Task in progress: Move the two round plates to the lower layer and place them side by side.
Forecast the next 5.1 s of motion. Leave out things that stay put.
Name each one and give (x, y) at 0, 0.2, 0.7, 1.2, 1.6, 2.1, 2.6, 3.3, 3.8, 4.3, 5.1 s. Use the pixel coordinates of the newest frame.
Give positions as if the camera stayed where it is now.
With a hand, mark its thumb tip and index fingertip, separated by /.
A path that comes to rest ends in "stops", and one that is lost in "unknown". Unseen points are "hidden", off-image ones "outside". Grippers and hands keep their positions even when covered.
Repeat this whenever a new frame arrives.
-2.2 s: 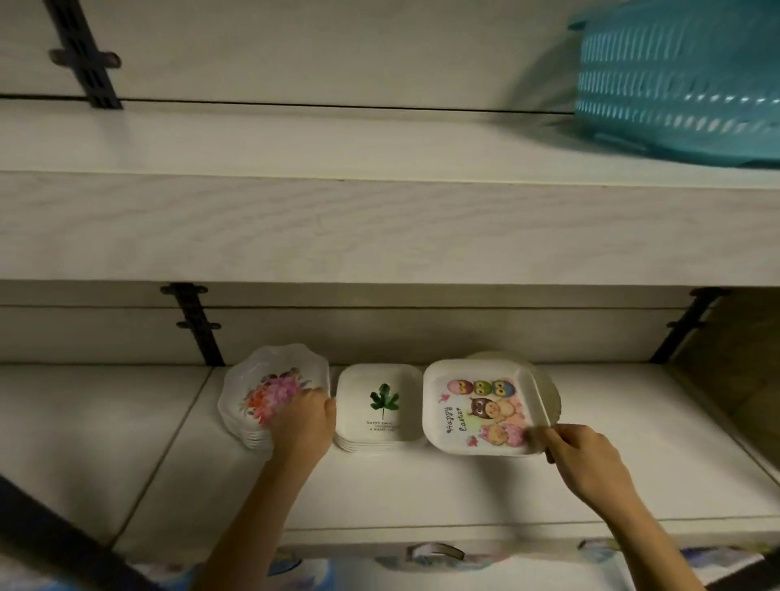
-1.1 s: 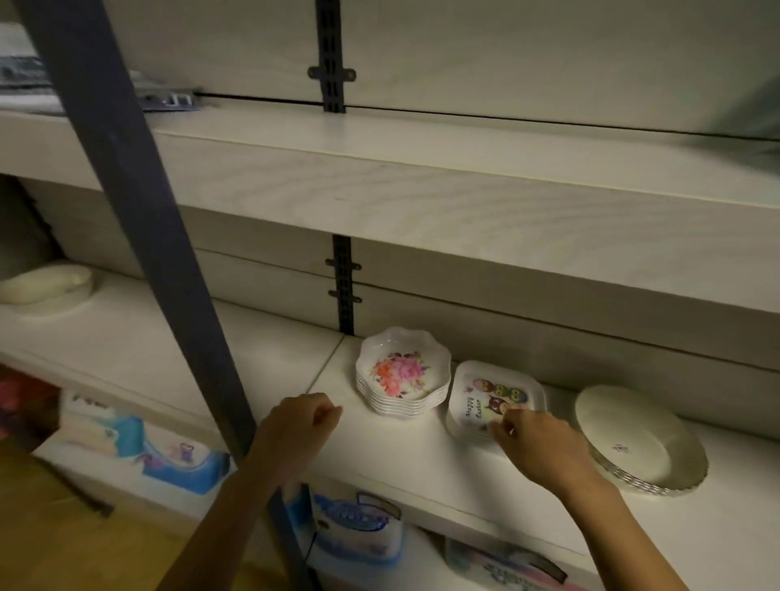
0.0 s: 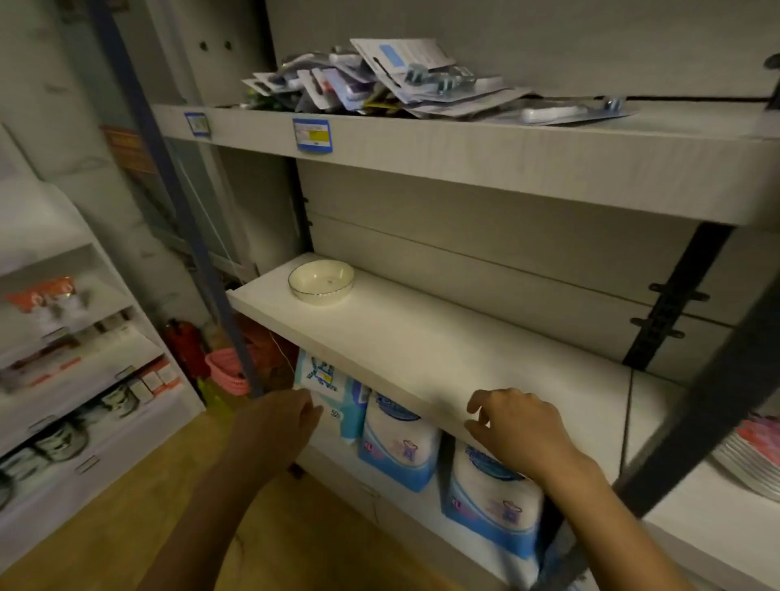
cream round plate: (322, 278) (322, 278) (322, 278) (319, 276) (317, 274) (349, 274) (407, 339) outside outside outside hidden
cream round plate: hidden hidden hidden hidden (306, 275) (315, 276) (352, 287) (573, 517) outside outside outside
left hand: (323, 396)/(312, 407) (303, 360)/(296, 371) (270, 286)/(267, 297) (250, 272)/(238, 276) (262, 272)/(245, 274) (295, 278)/(289, 290) (326, 280)/(316, 291) (521, 445)/(490, 467) (745, 559)/outside outside outside
right hand: (462, 408)/(461, 394) (416, 369)/(418, 356) (351, 292)/(359, 295) (332, 275)/(346, 283) (338, 272)/(334, 283) (368, 291)/(355, 297) (422, 378)/(408, 382) outside unknown

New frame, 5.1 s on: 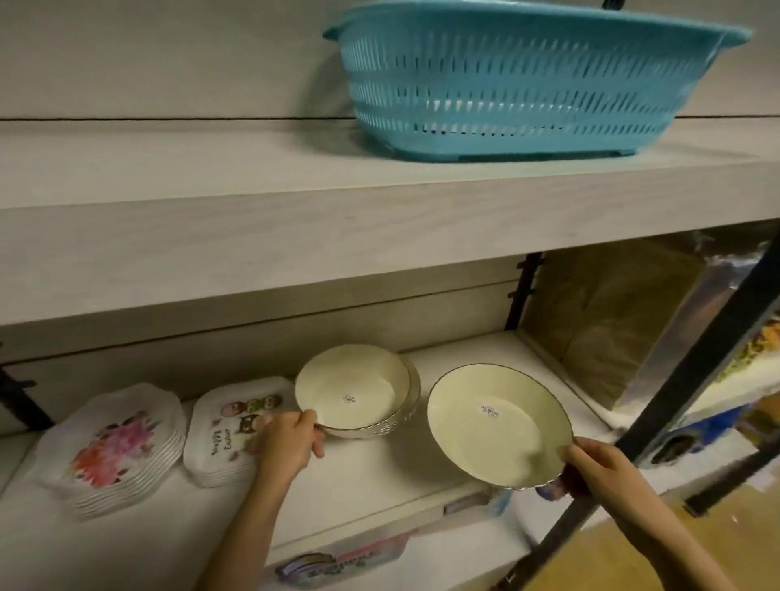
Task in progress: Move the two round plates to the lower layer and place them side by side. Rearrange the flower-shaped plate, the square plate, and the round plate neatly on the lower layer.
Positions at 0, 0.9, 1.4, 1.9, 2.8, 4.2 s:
cream round plate: (498, 425) (378, 375) (371, 381) stops
stack of flower-shaped floral plates: (112, 450) (112, 450) (112, 450) (112, 450) (117, 449) (462, 364)
left hand: (309, 412)/(320, 441) (307, 419)/(311, 432) (338, 402)/(324, 403) (332, 401)/(331, 403) (66, 467)/(33, 471) (439, 386)/(435, 381)
right hand: (558, 445)/(543, 462) (421, 384)/(419, 400) (409, 384)/(419, 378) (414, 384)/(425, 364) (134, 459)/(168, 457) (513, 370)/(510, 359)

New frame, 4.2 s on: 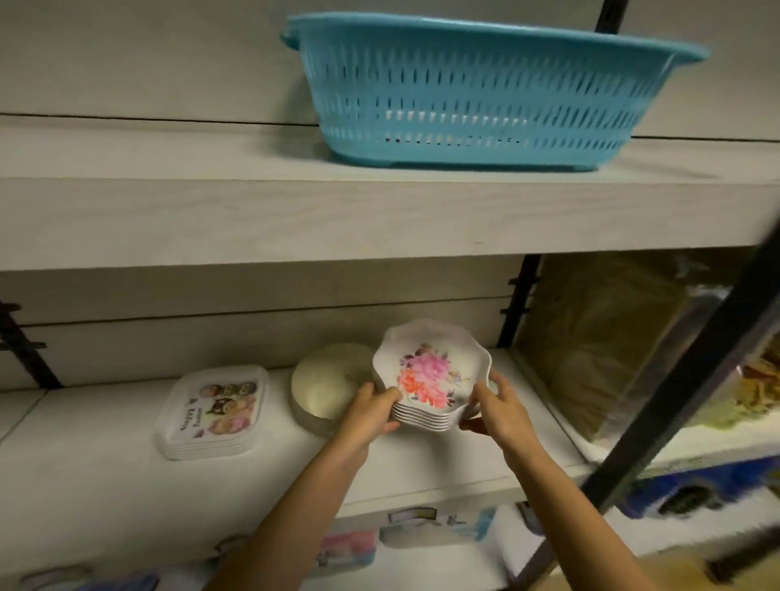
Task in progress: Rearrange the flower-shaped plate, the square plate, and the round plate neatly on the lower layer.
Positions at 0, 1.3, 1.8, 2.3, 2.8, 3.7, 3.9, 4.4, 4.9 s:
square Easter owl plate: (216, 407) (216, 407) (216, 407) (216, 407) (216, 407) (216, 407) (213, 405) (244, 415) (247, 414)
stack of white square plates: (216, 417) (216, 417) (216, 417) (216, 417) (216, 417) (216, 417) (211, 417) (245, 422) (248, 420)
cream round plate: (334, 381) (345, 382) (347, 393) (238, 380) (66, 428) (64, 460) stops
stack of cream round plates: (331, 390) (345, 389) (347, 401) (239, 391) (67, 439) (70, 469) stops
stack of flower-shaped floral plates: (430, 374) (473, 400) stops
left hand: (397, 392)/(397, 387) (313, 383)/(307, 371) (303, 413)/(308, 389) (171, 409)/(187, 381) outside/(10, 419) (36, 406)/(44, 374) (154, 390)/(158, 371) (200, 410)/(179, 379) (208, 421)/(184, 382)
right hand: (472, 385)/(476, 374) (381, 377)/(398, 363) (386, 400)/(380, 411) (284, 390)/(282, 388) (112, 434)/(131, 433) (178, 426)/(191, 431) (230, 403)/(239, 407) (251, 379)/(259, 379) (275, 384)/(278, 376)

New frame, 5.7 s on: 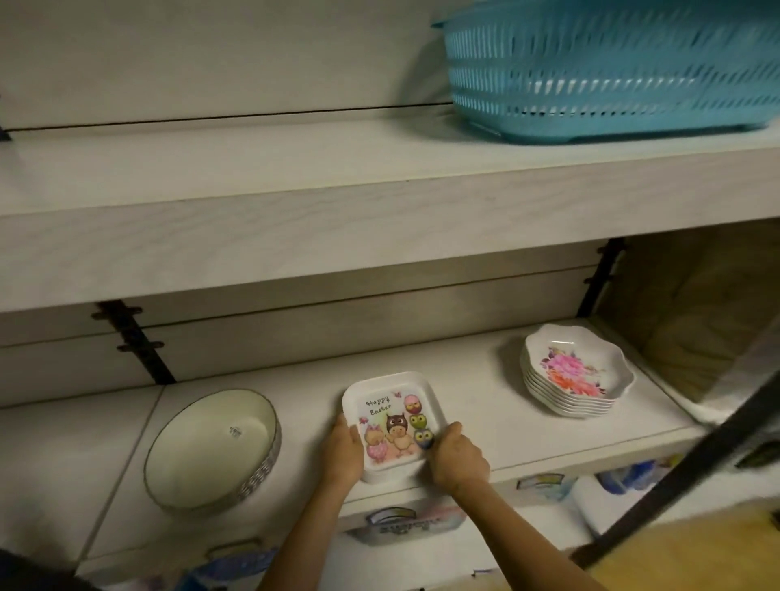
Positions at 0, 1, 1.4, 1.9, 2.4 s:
square Easter owl plate: (395, 422) (372, 429) stops
stack of white square plates: (395, 430) (371, 438) stops
stack of flower-shaped floral plates: (576, 370) (576, 370) (575, 371) (518, 386) (517, 399)
left hand: (351, 424)/(347, 411) (482, 377)/(474, 373) (539, 364)/(535, 354) (485, 394)/(477, 382) (485, 402)/(471, 392)
right hand: (431, 436)/(443, 440) (625, 368)/(640, 363) (625, 367)/(616, 371) (564, 369)/(549, 377) (564, 381)/(551, 390)

